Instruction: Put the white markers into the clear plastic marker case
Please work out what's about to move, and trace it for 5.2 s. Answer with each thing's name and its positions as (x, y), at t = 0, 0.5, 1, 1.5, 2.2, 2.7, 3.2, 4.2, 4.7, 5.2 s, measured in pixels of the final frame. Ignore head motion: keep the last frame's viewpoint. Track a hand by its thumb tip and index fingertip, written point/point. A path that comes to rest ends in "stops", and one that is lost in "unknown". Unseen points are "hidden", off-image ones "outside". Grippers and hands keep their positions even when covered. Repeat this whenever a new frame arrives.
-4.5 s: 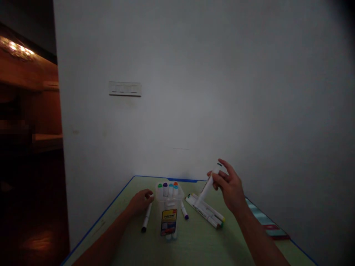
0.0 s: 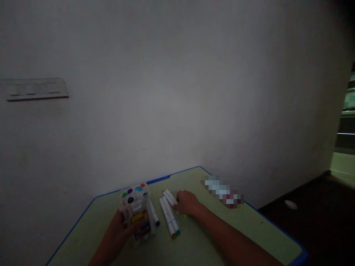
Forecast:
clear plastic marker case: (138, 215) (139, 214) (140, 212) (141, 216) (141, 218) (139, 220) (137, 216) (133, 227) stops
white marker with purple cap: (154, 213) (154, 213) (154, 213) (154, 213) hidden hidden hidden hidden hidden (163, 173)
left hand: (143, 216)/(142, 209) (143, 219)/(141, 212) (145, 226)/(143, 207) (145, 228)/(143, 204) (145, 227)/(142, 206) (143, 230)/(146, 208) (141, 232)/(142, 205) (138, 237)/(142, 209) stops
right hand: (176, 206)/(178, 202) (194, 187)/(198, 182) (170, 190)/(169, 186) (169, 193)/(170, 190) (159, 219)/(159, 215) (158, 210)/(158, 204) (154, 210)/(152, 208) (151, 214)/(141, 213) (160, 219)/(160, 215) (172, 172)/(172, 173)

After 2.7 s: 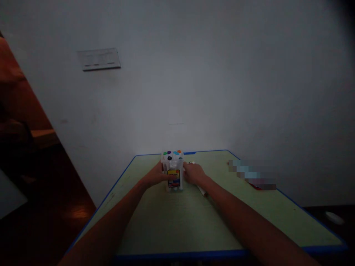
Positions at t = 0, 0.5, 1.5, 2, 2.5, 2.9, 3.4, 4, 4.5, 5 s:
white marker with purple cap: hidden hidden hidden hidden (195, 143) (179, 147) (169, 160) stops
white marker with yellow cap: (201, 174) (201, 174) (201, 174) (201, 174) (201, 174) (201, 174) (201, 174) (201, 174) (201, 175) (193, 156)
right hand: (185, 172)/(184, 168) (183, 171)/(180, 169) (180, 172)/(173, 169) (186, 179)/(186, 176) (205, 142)/(204, 144) (183, 128)/(184, 133) (166, 159)/(164, 159) (195, 163)/(194, 165) (203, 174)/(202, 171) (194, 161)/(193, 161)

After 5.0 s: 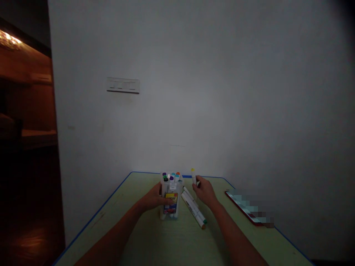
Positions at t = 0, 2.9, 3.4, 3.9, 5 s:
white marker with yellow cap: (195, 180) (185, 220) stops
white marker with green cap: (196, 206) (196, 206) (192, 210) (191, 202) (206, 169)
right hand: (194, 185)/(193, 185) (189, 203)/(191, 202) (189, 205)/(191, 201) (188, 200)/(191, 199) (205, 168)/(206, 168)

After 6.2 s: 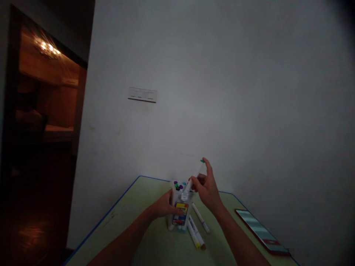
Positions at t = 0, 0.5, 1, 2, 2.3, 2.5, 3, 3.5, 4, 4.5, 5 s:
white marker with green cap: (194, 177) (184, 193) stops
white marker with brown cap: (197, 233) (197, 233) (197, 233) (197, 233) (197, 233) (200, 234) (200, 229) (198, 216) (199, 203) (205, 195) (202, 192)
right hand: (193, 176)/(204, 159) (183, 188)/(180, 188) (199, 190)/(196, 193) (201, 211)/(200, 209) (193, 210)/(194, 211) (191, 217)/(192, 217) (193, 215)/(194, 215) (194, 205)/(191, 202) (201, 196)/(205, 183) (206, 189)/(215, 181) (198, 190)/(199, 191)

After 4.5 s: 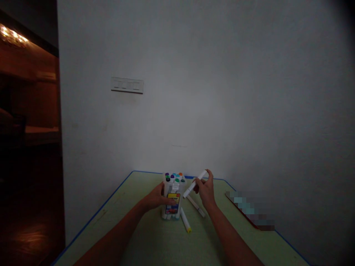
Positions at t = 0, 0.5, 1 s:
white marker with brown cap: (195, 184) (193, 181) (186, 179)
right hand: (196, 178)/(205, 170) (189, 179)/(191, 180) (179, 193)/(175, 193)

